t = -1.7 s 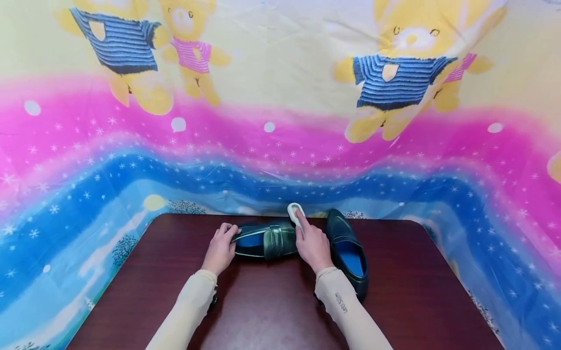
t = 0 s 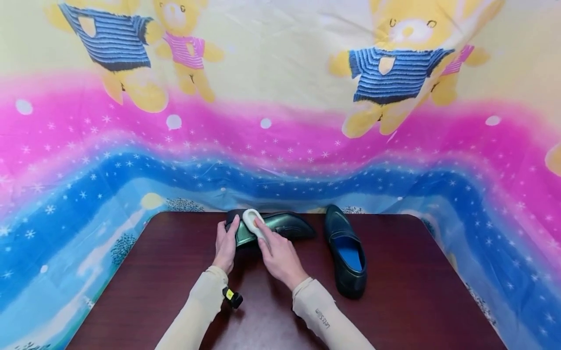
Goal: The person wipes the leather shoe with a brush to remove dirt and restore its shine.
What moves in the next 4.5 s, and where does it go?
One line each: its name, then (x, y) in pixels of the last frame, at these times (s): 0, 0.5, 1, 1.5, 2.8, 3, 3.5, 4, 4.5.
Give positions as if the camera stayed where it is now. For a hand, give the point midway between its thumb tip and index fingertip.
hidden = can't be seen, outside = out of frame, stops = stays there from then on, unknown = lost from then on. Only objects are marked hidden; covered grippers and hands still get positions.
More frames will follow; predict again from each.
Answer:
dark green leather loafer: (273, 227) (270, 227) (265, 232) (267, 229) (267, 229) (265, 230) (268, 230) (263, 234) (263, 234)
white shoe brush: (257, 226) (256, 228) (277, 223) (246, 238) (250, 240) (268, 233) (263, 231) (269, 226) (278, 223)
left hand: (236, 219) (233, 220) (233, 223) (230, 225) (229, 226) (227, 226) (229, 227) stops
right hand: (259, 229) (259, 233) (277, 227) (249, 246) (255, 248) (269, 239) (265, 238) (271, 230) (280, 226)

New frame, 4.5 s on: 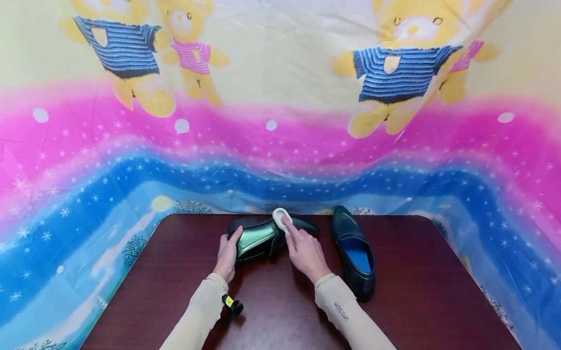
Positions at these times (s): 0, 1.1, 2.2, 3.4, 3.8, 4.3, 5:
white shoe brush: (285, 225) (293, 220) (306, 224) (292, 220) (286, 221) (304, 223) (281, 224)
right hand: (287, 227) (293, 223) (305, 226) (293, 222) (288, 223) (304, 223) (283, 227)

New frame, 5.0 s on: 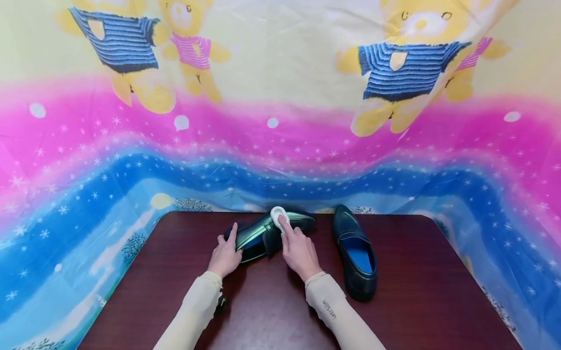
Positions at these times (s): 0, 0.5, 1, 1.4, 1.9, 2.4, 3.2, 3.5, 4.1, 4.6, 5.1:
white shoe brush: (281, 223) (308, 223) (289, 218) (312, 221) (304, 220) (316, 223) (302, 219) (320, 223) (319, 222) (323, 229) (320, 236)
right hand: (284, 226) (306, 223) (289, 219) (311, 220) (304, 221) (315, 221) (303, 220) (319, 220) (320, 218) (322, 226) (319, 237)

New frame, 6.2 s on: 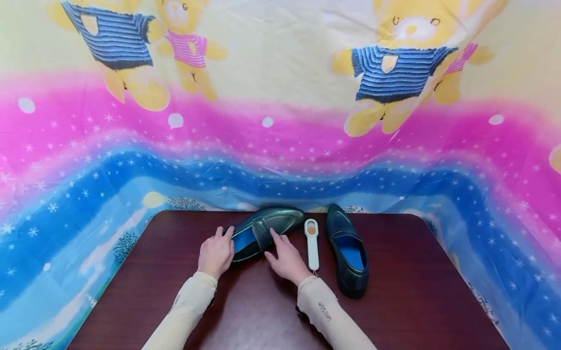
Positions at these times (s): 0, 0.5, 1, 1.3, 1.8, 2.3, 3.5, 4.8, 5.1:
dark green leather loafer: (259, 232) (232, 234) (208, 238) (194, 243) (180, 243) stops
white shoe brush: (312, 244) (312, 244) (312, 244) (312, 244) (312, 244) (312, 244) (312, 236) (342, 213) (376, 216)
left hand: (235, 234) (206, 238) (181, 246) (167, 250) (153, 254) unknown
right hand: (271, 241) (245, 241) (217, 248) (199, 255) (180, 268) (175, 268) (310, 241) (347, 217) (382, 217)

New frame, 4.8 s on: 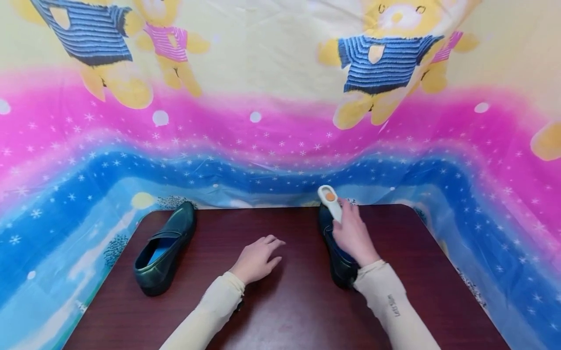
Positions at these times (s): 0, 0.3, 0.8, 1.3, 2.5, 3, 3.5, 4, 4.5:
dark green leather loafer: (337, 247) (337, 247) (341, 240) (340, 239) (316, 242) (310, 249) (304, 238) (298, 235) (303, 232)
white shoe brush: (334, 206) (368, 207) (380, 223) (382, 227) (382, 229) (381, 230) (384, 217) (329, 209) (277, 226)
left hand: (286, 252) (321, 254) (356, 269) (356, 270) (293, 254) (278, 252) (276, 233) (273, 230) (270, 226)
right hand: (340, 209) (374, 208) (388, 224) (391, 231) (391, 234) (390, 235) (389, 221) (333, 214) (282, 230)

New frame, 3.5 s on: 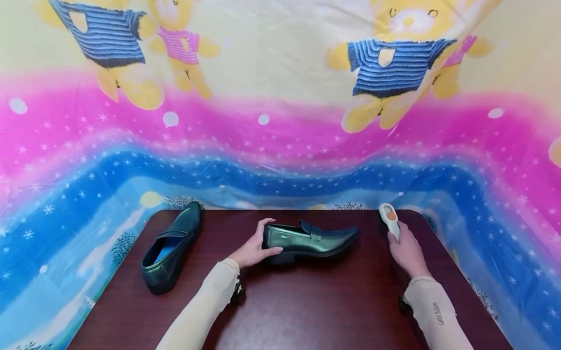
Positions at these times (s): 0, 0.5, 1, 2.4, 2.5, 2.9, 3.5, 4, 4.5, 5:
white shoe brush: (392, 223) (336, 213) (283, 229) (277, 230) (269, 236) (281, 235) (306, 230) (276, 243) (319, 236) (296, 231)
right hand: (397, 227) (339, 218) (288, 233) (285, 232) (278, 237) (290, 239) (312, 235) (284, 246) (324, 241) (302, 237)

